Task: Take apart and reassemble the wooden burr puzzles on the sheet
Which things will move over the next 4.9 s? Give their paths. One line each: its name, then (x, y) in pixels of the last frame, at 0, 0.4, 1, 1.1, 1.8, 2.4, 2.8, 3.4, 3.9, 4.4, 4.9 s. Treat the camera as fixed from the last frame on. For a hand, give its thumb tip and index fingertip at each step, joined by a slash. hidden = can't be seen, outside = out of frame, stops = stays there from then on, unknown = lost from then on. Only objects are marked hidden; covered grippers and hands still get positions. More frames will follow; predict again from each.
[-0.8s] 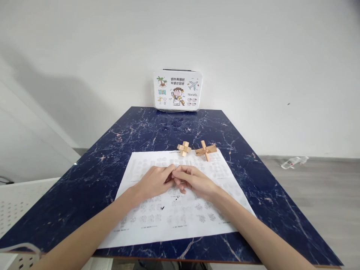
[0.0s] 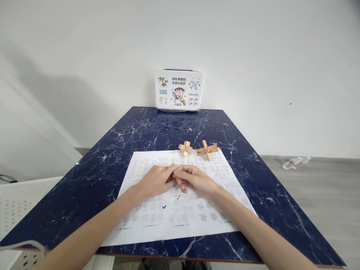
right hand: (173, 172)/(180, 180) (173, 173)/(180, 181) (173, 174)/(181, 181) (173, 174)/(181, 181) (173, 173)/(181, 181) (174, 174)/(181, 181) (173, 173)/(180, 180) (173, 173)/(180, 180) (174, 171)/(181, 179) (194, 148)/(191, 159) (206, 142)/(203, 152)

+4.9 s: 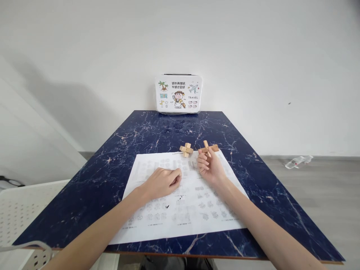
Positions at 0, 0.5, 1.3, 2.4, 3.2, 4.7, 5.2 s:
large brown wooden cross puzzle: (208, 149) (208, 149) (175, 167) (174, 163) (174, 162) (178, 167) (180, 170)
left hand: (177, 179)/(176, 183) (177, 178)/(177, 181) (173, 159)/(179, 158) (183, 173)/(171, 152) (181, 171)/(172, 152) (187, 181)/(177, 152) (189, 185)/(180, 154)
right hand: (207, 144)/(204, 153) (195, 155)/(199, 165) (182, 173)/(188, 187) (186, 164)/(182, 166) (185, 164)/(181, 166) (185, 161)/(190, 171) (186, 160)/(191, 175)

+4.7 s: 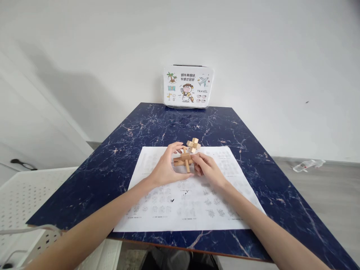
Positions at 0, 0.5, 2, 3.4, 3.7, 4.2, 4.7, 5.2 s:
large brown wooden cross puzzle: (186, 160) (187, 163) (184, 150) (183, 160) (183, 163) (181, 166) (178, 163) (179, 167)
left hand: (193, 175)/(184, 145) (195, 179)/(187, 147) (185, 154)/(185, 153) (188, 157)/(192, 158) (187, 155)/(196, 162) (185, 152)/(195, 152) (181, 148)/(194, 150) (184, 151)/(197, 155)
right hand: (192, 155)/(196, 165) (193, 154)/(197, 169) (192, 156)/(190, 164) (194, 153)/(188, 157) (191, 157)/(187, 162) (190, 159)/(193, 167) (186, 165)/(185, 164) (180, 180)/(178, 167)

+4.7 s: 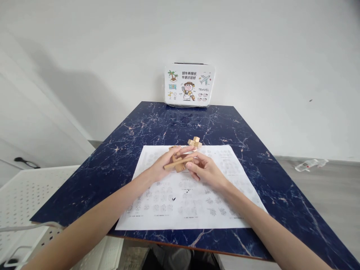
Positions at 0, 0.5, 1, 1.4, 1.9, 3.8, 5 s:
large brown wooden cross puzzle: (179, 162) (180, 166) (181, 164) (180, 164) (169, 152) hidden (160, 156)
small pale wooden burr puzzle: (195, 143) (195, 143) (195, 143) (195, 143) (195, 143) (181, 149) (184, 157)
flat notched wooden slat: (180, 163) (181, 167) (186, 171) (187, 172) (185, 187) (181, 163) hidden
left hand: (183, 146)/(195, 148) (186, 150)/(199, 153) (183, 150)/(195, 159) (182, 149)/(194, 160) (169, 141)/(177, 149) (176, 144)/(184, 146) (189, 164)/(186, 155)
right hand: (187, 164)/(187, 163) (181, 179)/(180, 165) (186, 174)/(187, 169) (185, 177)/(186, 171) (184, 188)/(183, 181) (191, 161)/(183, 157) (191, 163)/(188, 163)

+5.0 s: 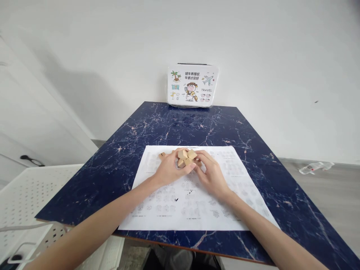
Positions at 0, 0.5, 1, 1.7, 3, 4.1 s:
left hand: (192, 164)/(189, 155) (191, 162)/(190, 153) (195, 172)/(191, 149) (192, 171)/(190, 151) (190, 165)/(191, 148) (189, 164)/(185, 147)
right hand: (194, 163)/(191, 164) (192, 161)/(187, 170) (195, 157)/(191, 160) (194, 159)/(192, 160) (187, 165)/(193, 149) (196, 155)/(199, 150)

